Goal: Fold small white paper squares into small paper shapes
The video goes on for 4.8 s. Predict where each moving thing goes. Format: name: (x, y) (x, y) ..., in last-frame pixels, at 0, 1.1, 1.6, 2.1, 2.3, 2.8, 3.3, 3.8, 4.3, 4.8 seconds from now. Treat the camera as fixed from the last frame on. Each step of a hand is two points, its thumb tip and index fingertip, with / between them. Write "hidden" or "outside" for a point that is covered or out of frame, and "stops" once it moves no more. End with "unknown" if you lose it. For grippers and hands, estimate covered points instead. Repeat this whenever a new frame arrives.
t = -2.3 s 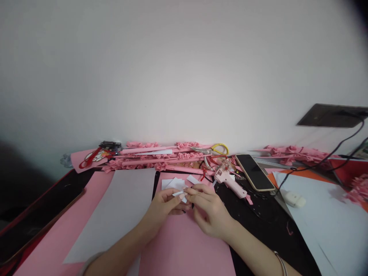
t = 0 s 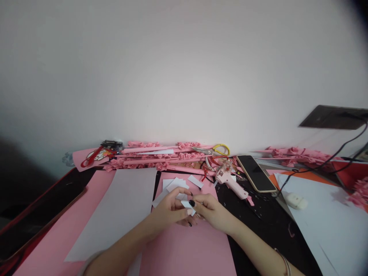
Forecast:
small folded white paper: (189, 206) (188, 198) (188, 195) (188, 201) (187, 200) (185, 200) (186, 202) (188, 207) stops
left hand: (194, 210)/(192, 198) (188, 204)/(185, 185) (183, 197)/(180, 183) (187, 201)/(189, 205) (187, 198)/(189, 205) (185, 192)/(190, 201) (186, 195)/(190, 200) (189, 200)/(192, 198) (189, 204)/(191, 192) (190, 205)/(192, 192)
right hand: (191, 203)/(193, 219) (193, 199)/(198, 210) (191, 197)/(193, 208) (191, 198)/(192, 203) (196, 192)/(193, 203) (193, 200)/(191, 201) (191, 207)/(190, 196) (189, 207)/(191, 208) (190, 198)/(195, 203) (190, 198)/(195, 203)

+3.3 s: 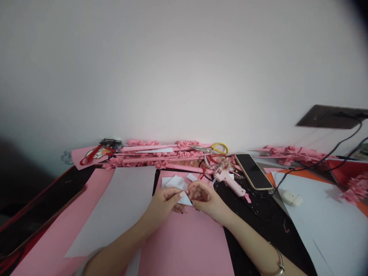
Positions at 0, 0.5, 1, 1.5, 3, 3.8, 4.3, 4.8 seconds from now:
small folded white paper: (185, 199) (187, 204) (188, 202) (189, 202) (191, 206) (187, 204) (185, 194) (191, 193)
left hand: (185, 192)/(189, 197) (188, 197)/(191, 195) (188, 201)/(190, 190) (189, 202)/(190, 189) (190, 204)/(191, 191) (190, 206)/(191, 189) (182, 193)/(181, 180) (180, 187)/(182, 183)
right hand: (190, 203)/(189, 193) (188, 204)/(189, 205) (189, 196)/(193, 200) (189, 196)/(194, 200) (189, 196)/(189, 207) (191, 197)/(194, 208) (190, 195)/(193, 208) (195, 191)/(195, 197)

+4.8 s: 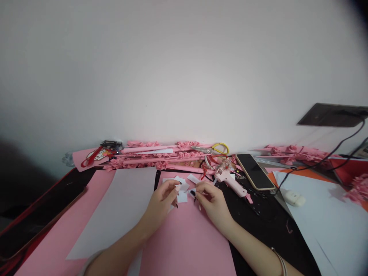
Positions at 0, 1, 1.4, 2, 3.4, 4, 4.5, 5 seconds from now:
small folded white paper: (191, 194) (184, 196) (184, 199) (186, 201) (187, 202) (186, 202) (187, 198) (186, 195)
left hand: (180, 188)/(183, 184) (186, 196)/(184, 183) (188, 201)/(186, 187) (189, 200)/(187, 188) (190, 205)/(189, 189) (190, 206)/(188, 188) (188, 201)/(184, 181) (187, 195)/(190, 202)
right hand: (196, 192)/(196, 198) (190, 204)/(186, 204) (194, 198)/(193, 202) (191, 197)/(194, 202) (191, 197)/(198, 206) (192, 201)/(198, 211) (191, 195)/(198, 209) (190, 198)/(191, 212)

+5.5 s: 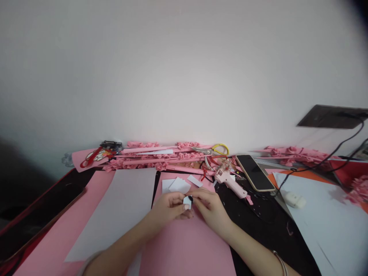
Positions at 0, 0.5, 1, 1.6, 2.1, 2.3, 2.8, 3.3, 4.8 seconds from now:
small folded white paper: (187, 202) (187, 200) (185, 199) (187, 202) (190, 212) (189, 213) (187, 200) stops
left hand: (191, 206)/(191, 206) (189, 199)/(193, 203) (186, 196)/(192, 198) (190, 204)/(191, 199) (192, 217)/(193, 201) (188, 213)/(191, 202) (187, 199)/(188, 197) (184, 197)/(188, 190) (186, 200)/(190, 187)
right hand: (194, 198)/(184, 196) (194, 198)/(186, 196) (198, 210)/(184, 197) (198, 197)/(196, 201) (191, 206)/(200, 220) (190, 205)/(200, 217) (196, 200)/(193, 202) (195, 199)/(193, 200) (195, 200)/(187, 194)

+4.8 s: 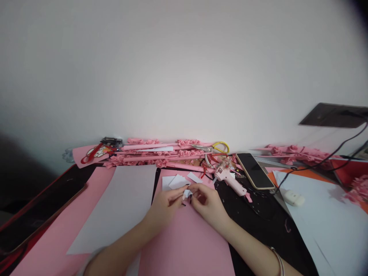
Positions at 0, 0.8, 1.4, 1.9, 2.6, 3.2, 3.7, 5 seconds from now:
small folded white paper: (187, 194) (186, 195) (184, 194) (184, 194) (189, 203) (189, 203) (187, 199) (185, 197)
left hand: (186, 197)/(190, 184) (189, 195)/(194, 193) (186, 190)/(192, 192) (185, 191)/(192, 191) (192, 203)/(193, 209) (191, 203)/(192, 205) (185, 196)/(187, 192) (181, 197)/(185, 197)
right hand: (194, 197)/(187, 191) (195, 194)/(186, 191) (193, 205)/(183, 192) (194, 205)/(183, 192) (193, 196)/(197, 206) (193, 196)/(199, 207) (193, 197)/(198, 206) (193, 205)/(196, 208)

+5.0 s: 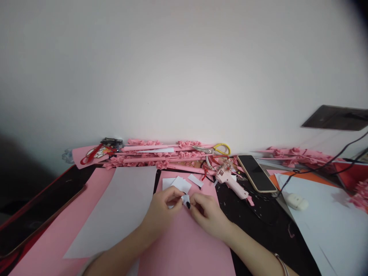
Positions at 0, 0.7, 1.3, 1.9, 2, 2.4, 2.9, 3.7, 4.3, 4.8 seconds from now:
left hand: (181, 200)/(185, 200) (181, 189)/(185, 206) (189, 199)/(185, 217) (190, 202)/(184, 218) (190, 202)/(185, 218) (190, 204)/(184, 219) (191, 207)/(188, 214) (190, 198)/(187, 216) (185, 198)/(181, 214) (188, 201)/(185, 218)
right hand: (194, 208)/(197, 212) (193, 200)/(196, 211) (192, 203)/(196, 214) (192, 203)/(194, 213) (191, 203)/(194, 214) (191, 203)/(194, 214) (192, 201)/(195, 212) (191, 201)/(195, 214) (193, 201)/(197, 212) (191, 207)/(196, 217)

